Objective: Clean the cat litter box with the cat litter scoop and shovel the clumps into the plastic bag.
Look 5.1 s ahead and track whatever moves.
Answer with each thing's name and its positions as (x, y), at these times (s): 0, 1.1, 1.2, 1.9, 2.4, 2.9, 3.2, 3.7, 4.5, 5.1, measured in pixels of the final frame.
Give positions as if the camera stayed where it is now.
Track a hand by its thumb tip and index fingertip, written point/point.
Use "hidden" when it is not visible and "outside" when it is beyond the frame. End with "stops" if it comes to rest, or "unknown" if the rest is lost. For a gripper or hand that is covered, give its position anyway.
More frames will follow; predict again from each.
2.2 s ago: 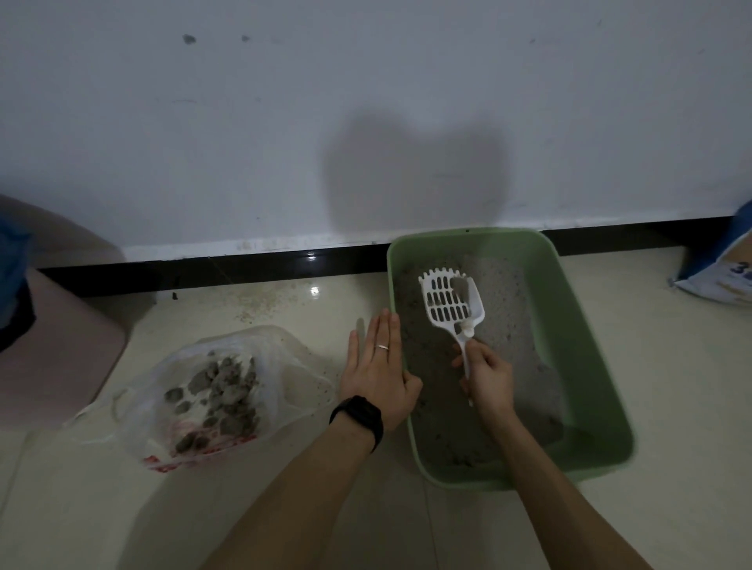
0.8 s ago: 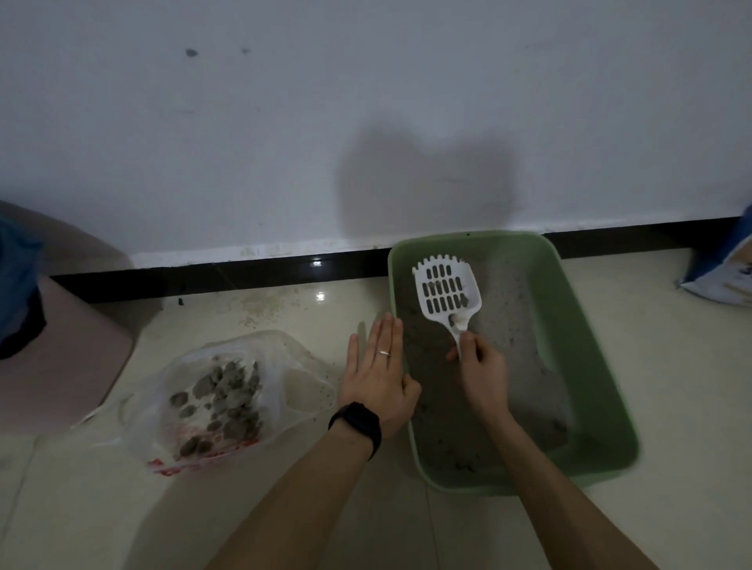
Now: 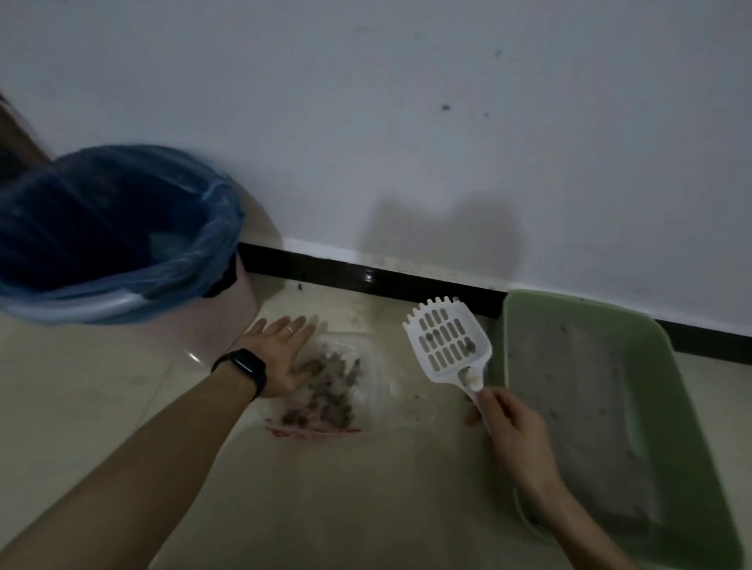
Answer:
white slotted litter scoop: (454, 350) (624, 442) (639, 482) (605, 500) (562, 497) (530, 402) (527, 372) (565, 381) (614, 392) (614, 388)
left hand: (315, 367)/(314, 317) (472, 388)/(459, 338) (513, 406)/(500, 352) (524, 412)/(522, 368) (522, 413)/(521, 369) (519, 410)/(517, 366) (517, 410)/(515, 365) (518, 411)/(515, 365) (526, 416)/(522, 370) (486, 391)/(489, 347)
right hand: (482, 390)/(469, 409) (667, 475)/(666, 503) (690, 507)/(697, 534) (643, 501)/(659, 518) (599, 521)/(602, 550) (531, 414)/(515, 431) (521, 385)/(509, 393) (566, 406)/(552, 414) (620, 436)/(604, 456) (624, 437)/(606, 455)

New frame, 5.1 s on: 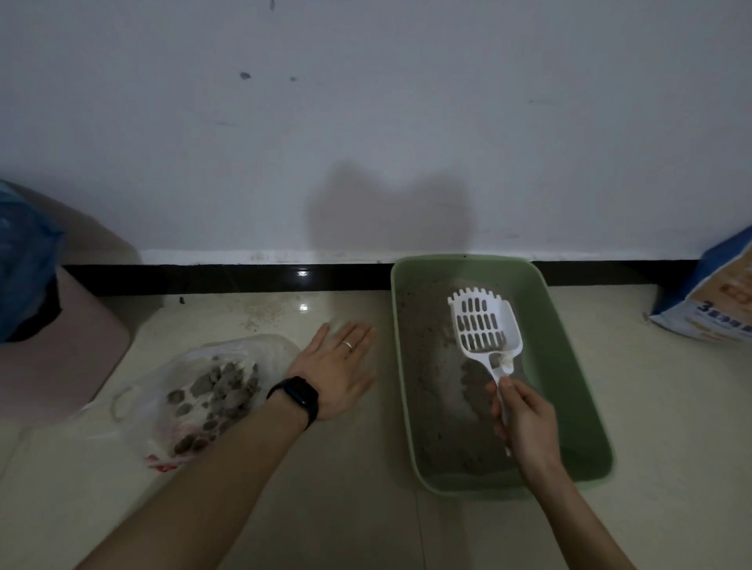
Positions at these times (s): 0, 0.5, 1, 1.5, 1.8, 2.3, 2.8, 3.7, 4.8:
white slotted litter scoop: (488, 335) (339, 337) (246, 368) (437, 328) (503, 293) (481, 382) (429, 292) (528, 390) (469, 340)
left hand: (375, 367)/(374, 322) (215, 400)/(200, 336) (187, 422)/(169, 354) (310, 351)/(294, 306) (422, 371)/(400, 321) (404, 376)/(397, 323) (402, 376)/(396, 322) (404, 375)/(397, 324) (410, 371)/(397, 323)
right hand: (502, 379)/(487, 400) (368, 376)/(361, 403) (289, 404)/(295, 404) (460, 366)/(456, 379) (524, 315)/(520, 312) (504, 398)/(508, 399) (450, 300)/(457, 303) (564, 407)/(564, 427) (494, 374)/(483, 390)

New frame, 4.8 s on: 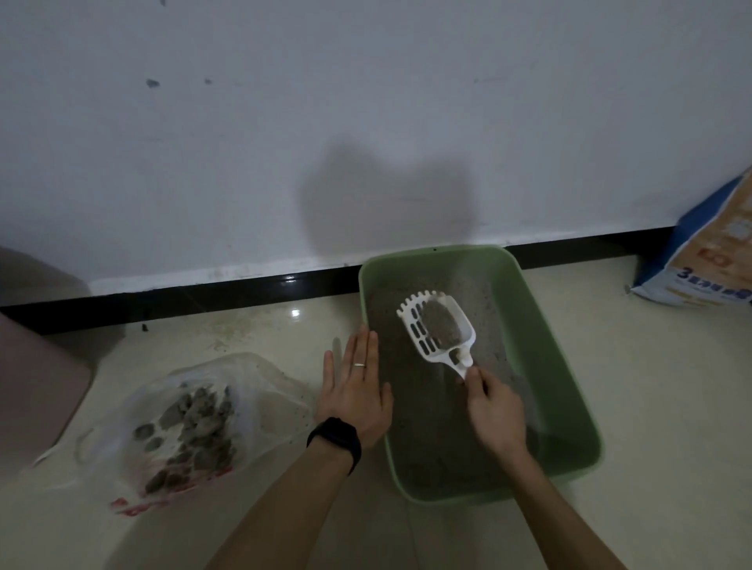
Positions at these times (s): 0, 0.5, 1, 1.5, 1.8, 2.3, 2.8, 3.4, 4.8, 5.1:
white slotted litter scoop: (444, 337) (451, 354) (277, 364) (120, 416) (339, 353) (411, 360) (442, 354) (422, 347) (462, 295) (473, 385)
left hand: (385, 377)/(366, 329) (391, 376)/(368, 330) (206, 385)/(192, 330) (155, 454)/(135, 386) (257, 381)/(234, 331) (386, 385)/(367, 333) (386, 387)/(366, 332) (352, 383)/(345, 332) (392, 404)/(374, 348) (395, 403)/(375, 346)
right hand: (472, 370)/(463, 388) (488, 379)/(479, 396) (381, 375)/(376, 398) (289, 423)/(279, 406) (435, 379)/(434, 399) (423, 392)/(420, 406) (457, 393)/(455, 411) (458, 385)/(451, 408) (489, 313)/(491, 309) (492, 402)/(492, 400)

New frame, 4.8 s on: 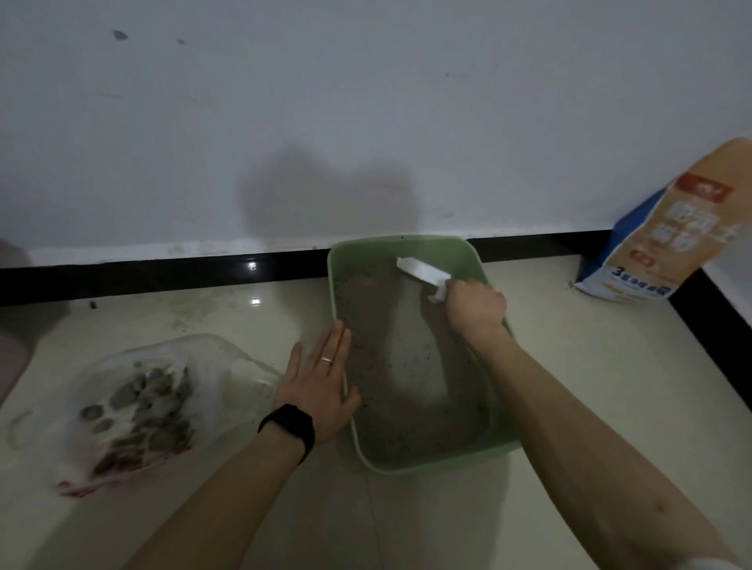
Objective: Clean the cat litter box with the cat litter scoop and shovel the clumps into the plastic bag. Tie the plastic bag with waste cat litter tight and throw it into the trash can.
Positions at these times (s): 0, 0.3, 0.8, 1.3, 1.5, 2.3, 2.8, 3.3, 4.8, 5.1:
white slotted litter scoop: (428, 274) (437, 357) (437, 369) (172, 300) (79, 312) (43, 328) stops
translucent plastic bag with red print: (139, 414) (139, 414) (139, 414) (139, 414) (139, 414) (135, 418) (10, 415) outside (42, 352) (47, 395)
left hand: (357, 382)/(341, 327) (360, 380)/(342, 325) (360, 385)/(349, 331) (98, 400)/(67, 358) (60, 429)/(19, 385) (37, 443)/(23, 440) outside outside outside/(30, 289) outside/(47, 296)
right hand: (451, 298)/(452, 295) (451, 379)/(450, 379) (471, 414)/(462, 389) (249, 315)/(243, 325) (164, 314)/(157, 318) (213, 406)/(256, 377) outside/(5, 329) outside outside (44, 282)/(11, 260)

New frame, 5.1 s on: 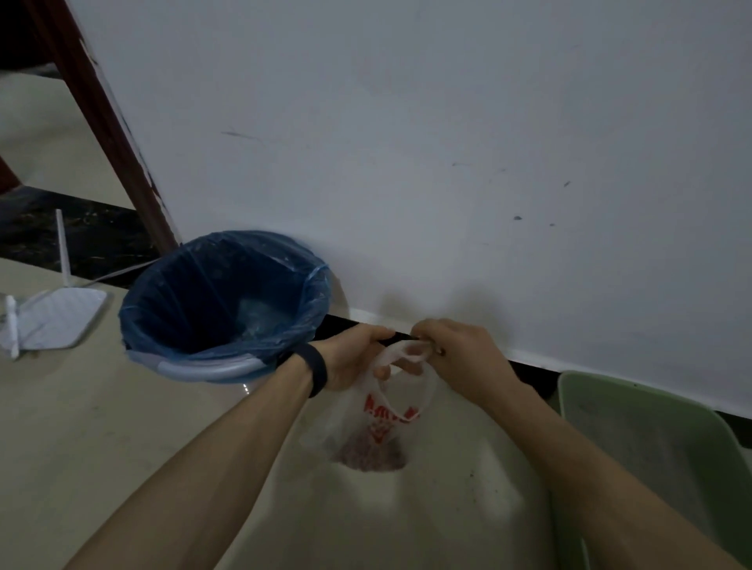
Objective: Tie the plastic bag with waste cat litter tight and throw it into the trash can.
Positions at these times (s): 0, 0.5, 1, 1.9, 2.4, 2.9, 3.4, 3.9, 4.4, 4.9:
translucent plastic bag with red print: (376, 421) (377, 390) (393, 387) (381, 484) (374, 469) (375, 462) (369, 459) (364, 472) (383, 461) (378, 454)
left hand: (399, 334)/(419, 358) (396, 333)/(401, 342) (350, 317)/(352, 320) (359, 368)/(336, 376) (369, 424)/(372, 431) (366, 424)/(372, 415) (385, 425)/(386, 425) (367, 429)/(372, 435) (386, 406)/(387, 420) (374, 420)/(375, 421)
right hand: (421, 349)/(413, 331) (396, 338)/(396, 334) (468, 376)/(463, 418) (423, 440)/(418, 452) (400, 428)/(388, 437) (375, 417)/(373, 455) (394, 412)/(377, 419) (377, 436)/(378, 437) (395, 417)/(394, 425) (381, 426)/(382, 431)

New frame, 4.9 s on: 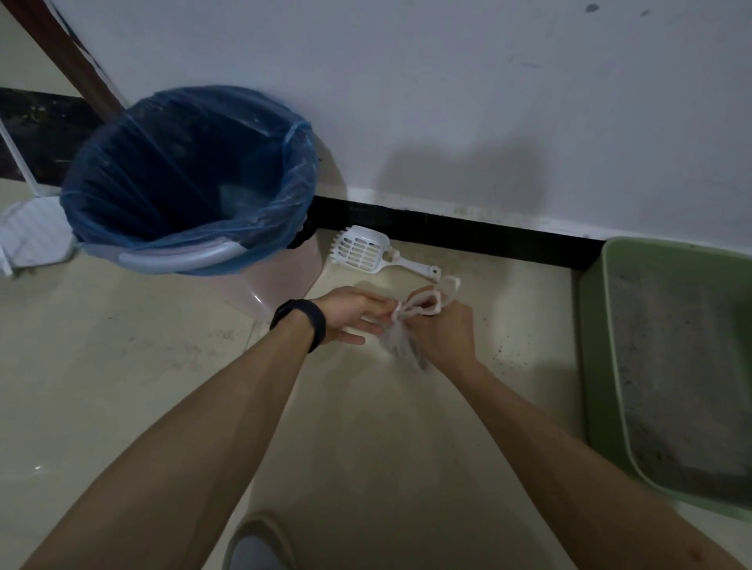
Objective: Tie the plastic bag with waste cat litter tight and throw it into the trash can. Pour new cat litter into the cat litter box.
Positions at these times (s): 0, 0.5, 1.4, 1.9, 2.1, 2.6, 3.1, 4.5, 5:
translucent plastic bag with red print: (404, 338) (398, 336) (396, 336) (400, 338) (399, 334) (416, 270) (195, 49) hidden hidden
left hand: (399, 305)/(399, 307) (387, 303)/(381, 312) (364, 311)/(366, 308) (379, 353)/(402, 305) (392, 334)/(406, 319) (415, 248)/(430, 245) outside unknown
right hand: (406, 311)/(407, 316) (399, 313)/(401, 318) (431, 324)/(425, 341) (426, 324)/(421, 335) (409, 339)/(401, 339) (430, 262)/(428, 265) (262, 149)/(270, 117) unknown

